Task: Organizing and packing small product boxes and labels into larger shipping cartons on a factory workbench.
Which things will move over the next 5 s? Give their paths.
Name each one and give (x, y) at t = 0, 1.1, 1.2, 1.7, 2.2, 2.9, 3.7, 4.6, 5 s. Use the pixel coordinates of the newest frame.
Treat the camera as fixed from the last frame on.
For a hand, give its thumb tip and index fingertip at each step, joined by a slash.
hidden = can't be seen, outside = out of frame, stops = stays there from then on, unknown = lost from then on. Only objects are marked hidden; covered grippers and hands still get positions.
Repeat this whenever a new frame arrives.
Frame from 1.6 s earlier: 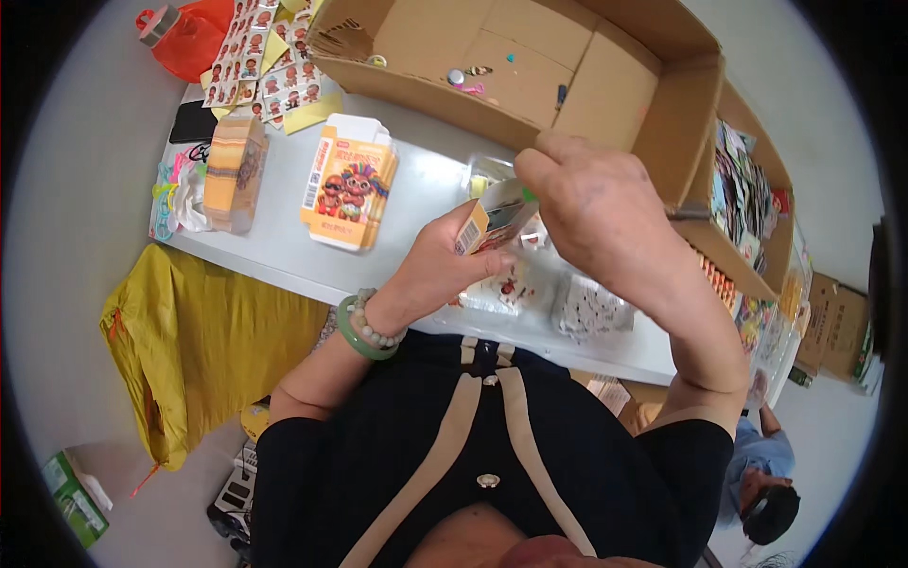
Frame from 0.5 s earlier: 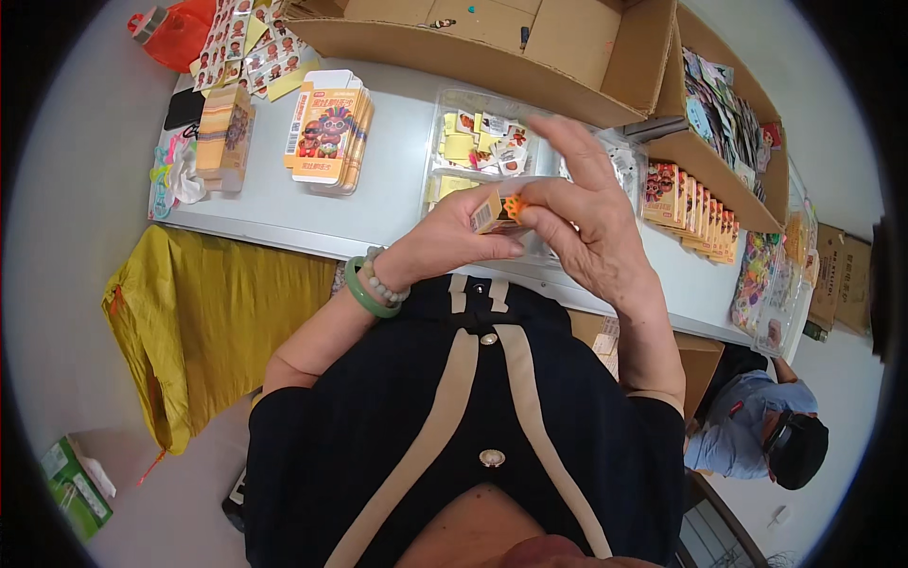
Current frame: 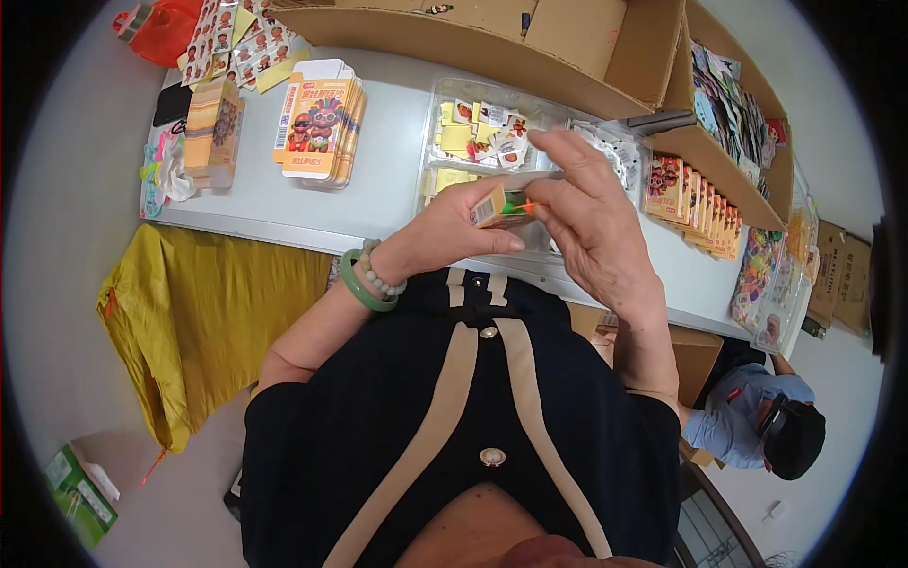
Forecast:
orange cartoon product box: (497, 207) (499, 224) (492, 241) (469, 256) (482, 266) (505, 290) (485, 297) (688, 197) (668, 182)
left hand: (519, 245)/(534, 189) (502, 250)/(509, 212) (478, 251)/(480, 200) (449, 253)/(457, 207) (453, 210)/(471, 195) (494, 250)/(501, 246) (476, 280)/(495, 253) (491, 209)/(506, 194) (474, 213)/(483, 204)
right hand: (543, 208)/(541, 191) (553, 227)/(531, 215) (536, 230)/(519, 213) (500, 252)/(503, 247) (500, 250)/(497, 249) (526, 276)/(521, 260) (519, 284)/(511, 261) (675, 217)/(701, 199) (668, 190)/(680, 184)

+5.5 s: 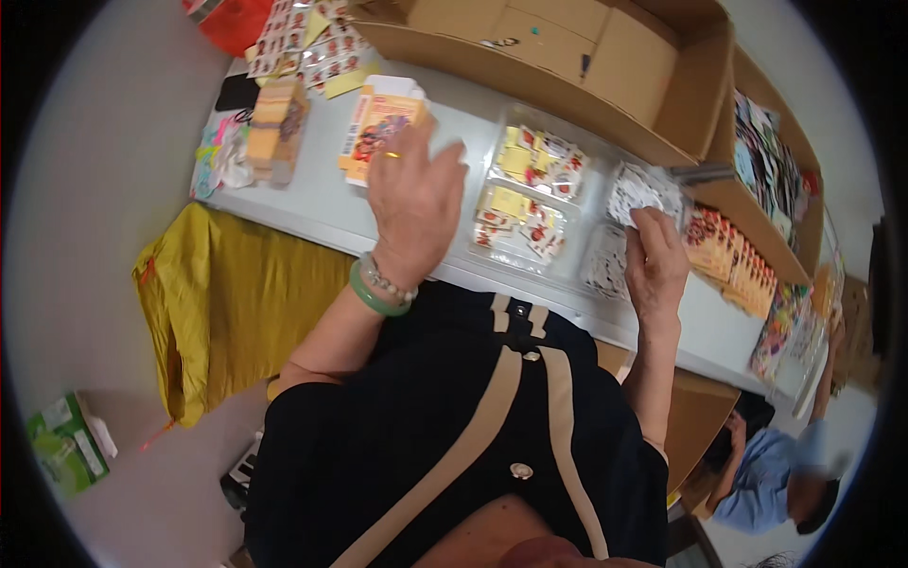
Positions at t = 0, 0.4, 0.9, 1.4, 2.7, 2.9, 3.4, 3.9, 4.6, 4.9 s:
orange cartoon product box: (383, 128) (386, 127) (513, 158) (525, 255) (565, 237) (562, 250) (554, 238) (547, 252) (537, 283) (556, 285)
left hand: (467, 177)/(465, 153) (408, 144)/(361, 101) (468, 196)/(475, 166) (521, 245)/(543, 238) (556, 258)/(546, 212) (558, 257)/(562, 214) (557, 246)/(562, 201) (542, 247)/(550, 226) (512, 273)/(520, 253) (551, 273)/(562, 233)
right hand: (640, 227)/(642, 212) (605, 217)/(603, 205) (539, 218)/(536, 180) (560, 242)/(576, 204) (566, 257)/(568, 219) (570, 282)/(566, 216) (568, 266)/(558, 227) (565, 257)/(582, 215) (556, 286)/(548, 271) (580, 286)/(583, 244)

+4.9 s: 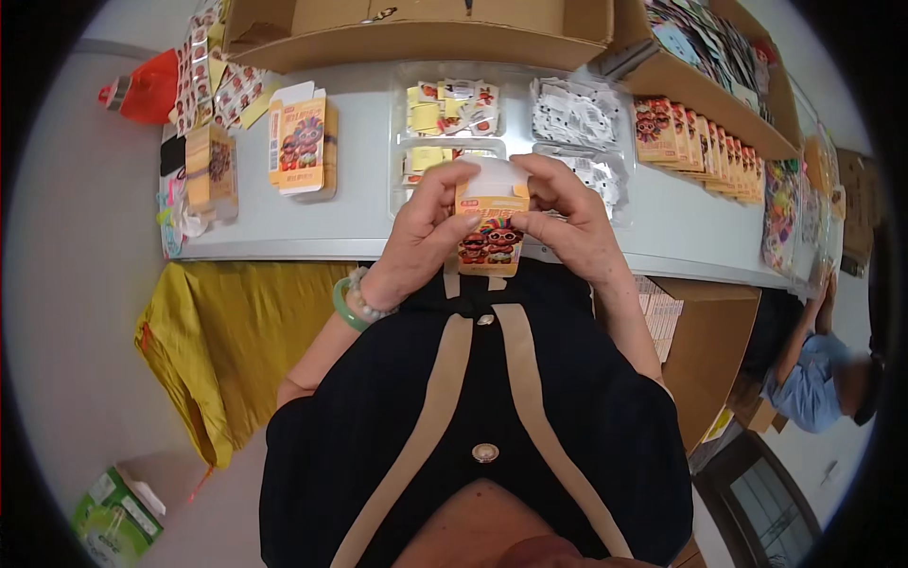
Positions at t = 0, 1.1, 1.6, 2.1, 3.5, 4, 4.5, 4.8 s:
orange cartoon product box: (491, 227) (489, 239) (485, 245) (487, 252) (468, 198) (458, 163) (431, 145) (438, 176)
light blue card: hidden hidden hidden hidden (676, 31) (676, 31) (687, 7) (705, 6)
left hand: (478, 216)/(478, 171) (474, 234)/(475, 208) (477, 236)/(478, 208) (477, 242)/(481, 189) (495, 241)/(513, 167) (467, 204)/(481, 137) (431, 151)/(447, 118) (446, 190)/(461, 138)
right hand: (518, 220)/(508, 175) (525, 212)/(506, 194) (517, 225)/(505, 202) (522, 219)/(502, 202) (501, 222)/(506, 200) (664, 50)/(663, 23) (696, 38)/(698, 32) (708, 30)/(707, 18)

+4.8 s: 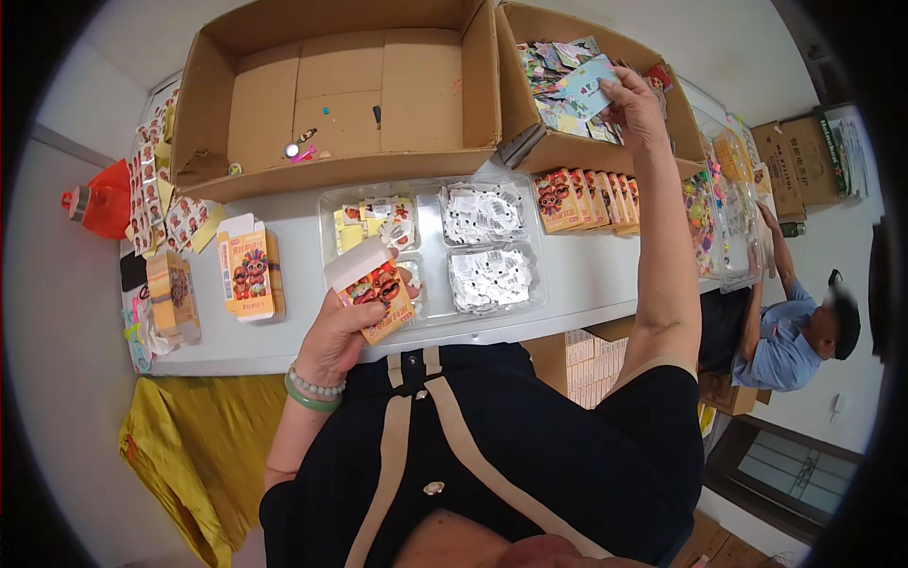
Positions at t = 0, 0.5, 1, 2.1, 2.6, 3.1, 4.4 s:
orange cartoon product box: (375, 293) (388, 291) (369, 275) (323, 265) (333, 258) (362, 264) (416, 286)
light blue card: (587, 87) (373, 286) (347, 271) (324, 270) (341, 265) (360, 260) (415, 282)
small pink toy: (305, 155) hidden hidden (302, 124) hidden hidden hidden
left hand: (383, 306)/(390, 252) (412, 322)/(408, 267) (389, 307)/(392, 261) (334, 292)/(349, 244) (364, 278)/(366, 239) (387, 297)/(384, 238) (438, 318)/(434, 281)
right hand: (603, 85)/(602, 72) (443, 244)/(434, 234) (413, 243)/(396, 222) (318, 122)/(329, 115) (322, 237)/(321, 226) (510, 281)/(506, 266) (514, 260)/(512, 254)

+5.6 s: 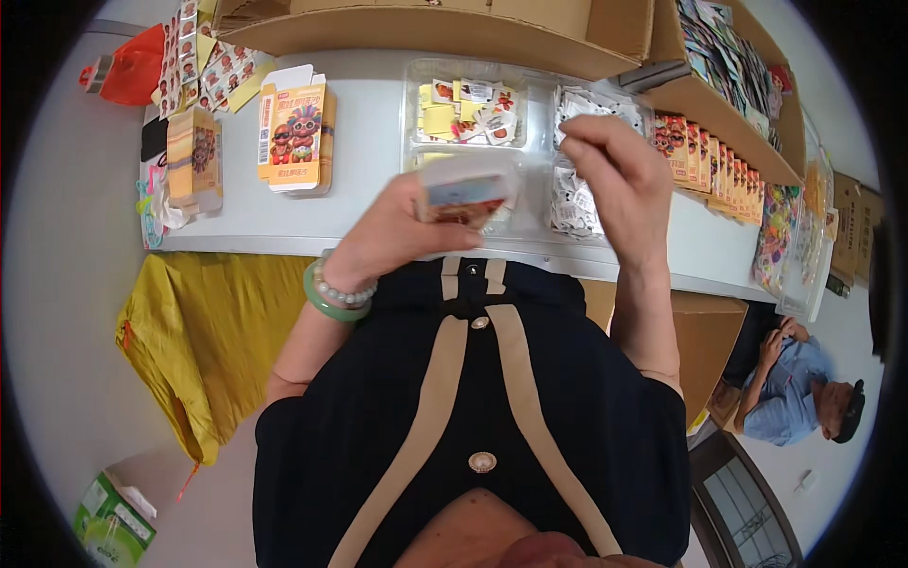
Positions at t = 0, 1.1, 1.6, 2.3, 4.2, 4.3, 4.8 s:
orange cartoon product box: (465, 196) (438, 169) (474, 200) (496, 248) (478, 290) (472, 292) (469, 285)
light blue card: (465, 189) (446, 164) (481, 190) (496, 246) hidden hidden hidden
left hand: (485, 241)/(496, 181) (470, 212)/(470, 156) (495, 240)/(506, 187) (503, 284)/(515, 237) (471, 239)/(491, 219) (466, 242)/(487, 221) (465, 239)/(487, 226)
right hand: (565, 153)/(559, 135) (537, 106)/(537, 104) (531, 193)/(499, 170) (551, 233)/(520, 224) (492, 233)/(482, 223) (485, 237)/(479, 232) (510, 257)/(499, 235)

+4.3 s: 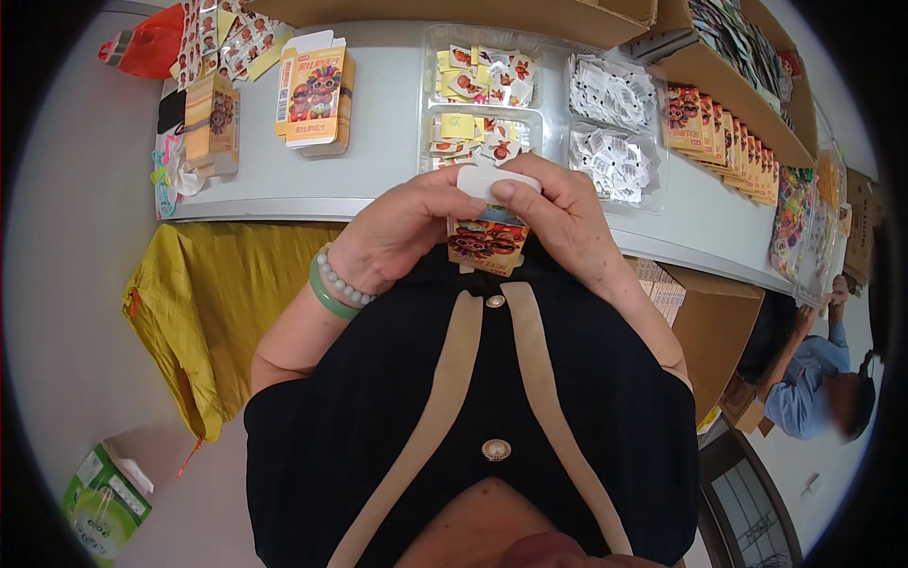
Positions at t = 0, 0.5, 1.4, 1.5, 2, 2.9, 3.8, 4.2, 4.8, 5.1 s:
orange cartoon product box: (490, 231) (485, 223) (473, 223) (474, 223) (508, 222) (685, 113) (670, 110) stops
orange cartoon product box: (312, 92) (312, 92) (312, 92) (312, 92) (312, 92) (312, 92) (354, 78) (370, 86) (389, 158) (409, 156)
left hand: (483, 190)/(504, 176) (483, 188)/(504, 181) (473, 194)/(487, 189) (474, 198)/(486, 188) (468, 209)/(479, 186) (434, 131)/(436, 118) (369, 101)/(306, 73) (364, 115)/(328, 76) (417, 165)/(443, 128) (370, 156)/(452, 116)
right hand: (503, 190)/(497, 188) (528, 210)/(517, 187) (510, 203)/(504, 193) (512, 205)/(503, 191) (509, 206)/(496, 182) (682, 110)/(693, 97) (443, 103)/(447, 50) (391, 56)/(368, 22) (390, 106)/(364, 91) (455, 130)/(448, 95)

